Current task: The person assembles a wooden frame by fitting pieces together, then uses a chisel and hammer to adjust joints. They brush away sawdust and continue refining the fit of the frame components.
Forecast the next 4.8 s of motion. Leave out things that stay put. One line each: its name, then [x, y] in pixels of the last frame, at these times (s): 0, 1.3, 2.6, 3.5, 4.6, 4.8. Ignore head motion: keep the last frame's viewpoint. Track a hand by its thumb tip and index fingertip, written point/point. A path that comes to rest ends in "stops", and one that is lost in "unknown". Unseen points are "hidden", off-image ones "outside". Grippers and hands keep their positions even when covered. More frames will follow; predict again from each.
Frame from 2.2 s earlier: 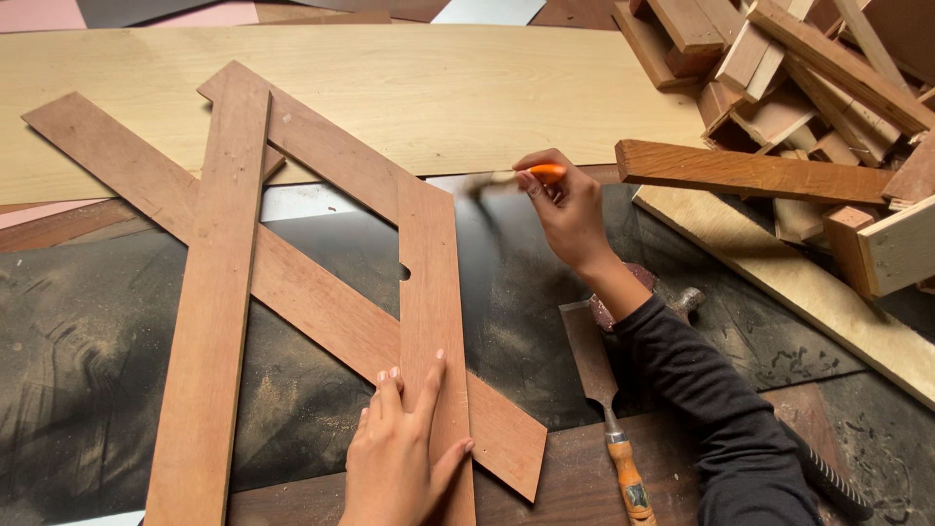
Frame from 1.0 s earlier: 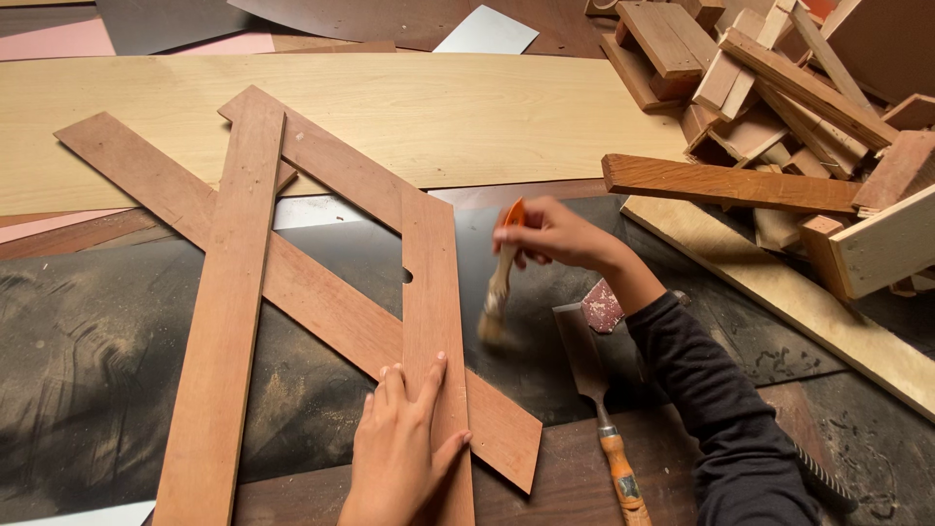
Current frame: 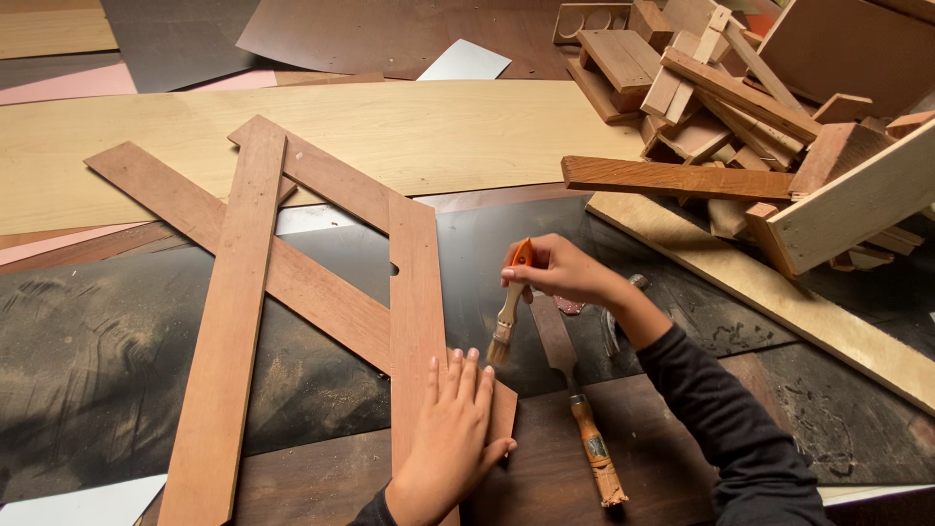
paintbrush with orange-tipped handle: [510, 302] [524, 263] [509, 274] [470, 302] [340, 417] [347, 418]
left hand: [512, 445]/[483, 365] [531, 416]/[494, 384] [541, 406]/[502, 357] [510, 446]/[494, 382] [488, 490]/[445, 435] [478, 490]/[423, 433]
right hand: [506, 273]/[507, 282] [535, 247]/[531, 249] [519, 250]/[514, 254] [481, 287]/[475, 287] [328, 417]/[341, 415] [325, 419]/[337, 415]

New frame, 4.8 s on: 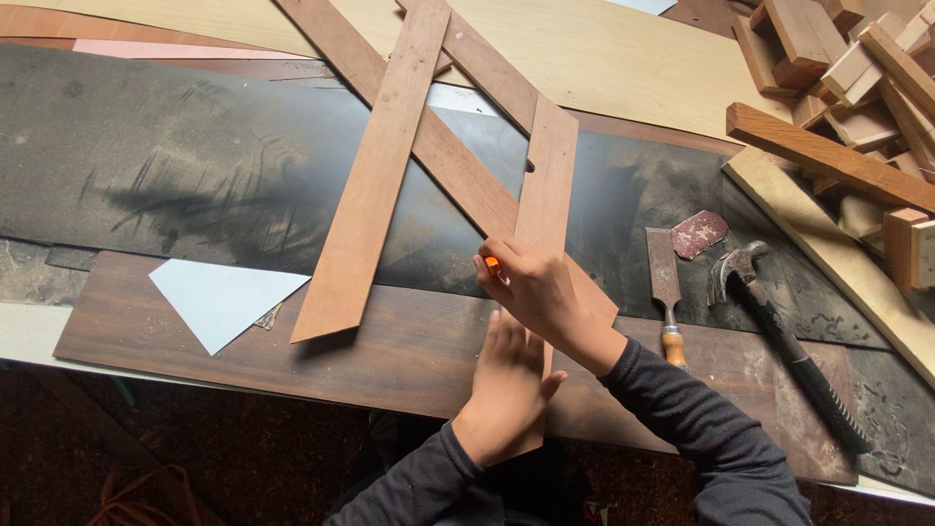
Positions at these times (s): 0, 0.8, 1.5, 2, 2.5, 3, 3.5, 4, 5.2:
paintbrush with orange-tipped handle: [494, 266] [486, 247] [486, 245] [463, 258] [499, 249] [464, 255] [455, 250] [422, 276] [415, 294]
left hand: [566, 373]/[531, 313] [557, 398]/[517, 320] [557, 398]/[517, 322] [558, 398]/[519, 320] [558, 401]/[518, 322] [550, 392]/[509, 320] [557, 391]/[511, 335] [553, 388]/[515, 341] [560, 392]/[526, 386]
right hand: [476, 260]/[485, 261] [468, 243]/[474, 243] [469, 243]/[478, 248] [466, 246]/[470, 249] [475, 240]/[481, 240] [455, 245]/[460, 247] [449, 243]/[452, 244] [434, 263]/[437, 260] [429, 327]/[411, 313]

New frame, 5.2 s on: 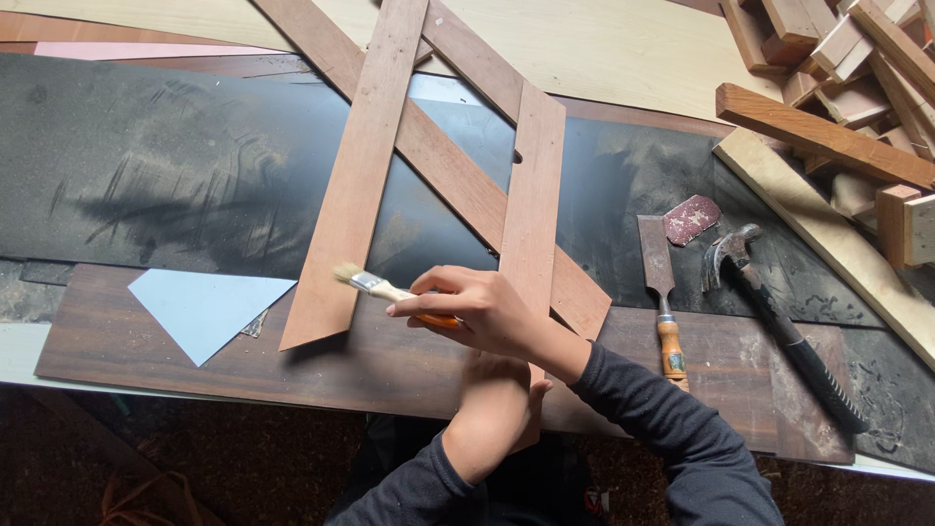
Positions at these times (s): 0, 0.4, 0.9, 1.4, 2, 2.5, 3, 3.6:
paintbrush with orange-tipped handle: [397, 295] [444, 303] [447, 303] [520, 270] [539, 282] [587, 251] [596, 263] [608, 245]
left hand: [553, 384]/[519, 380] [542, 383]/[503, 329] [539, 384]/[496, 321] [534, 392]/[494, 311] [536, 400]/[494, 311] [551, 383]/[513, 304] [571, 373]/[538, 297] [569, 374]/[531, 298]
right hand: [414, 329]/[395, 316] [453, 327]/[445, 312] [454, 329]/[442, 312] [532, 290]/[530, 275] [556, 298]/[554, 289] [612, 247]/[601, 250] [614, 233]/[601, 251] [629, 222]/[613, 233]

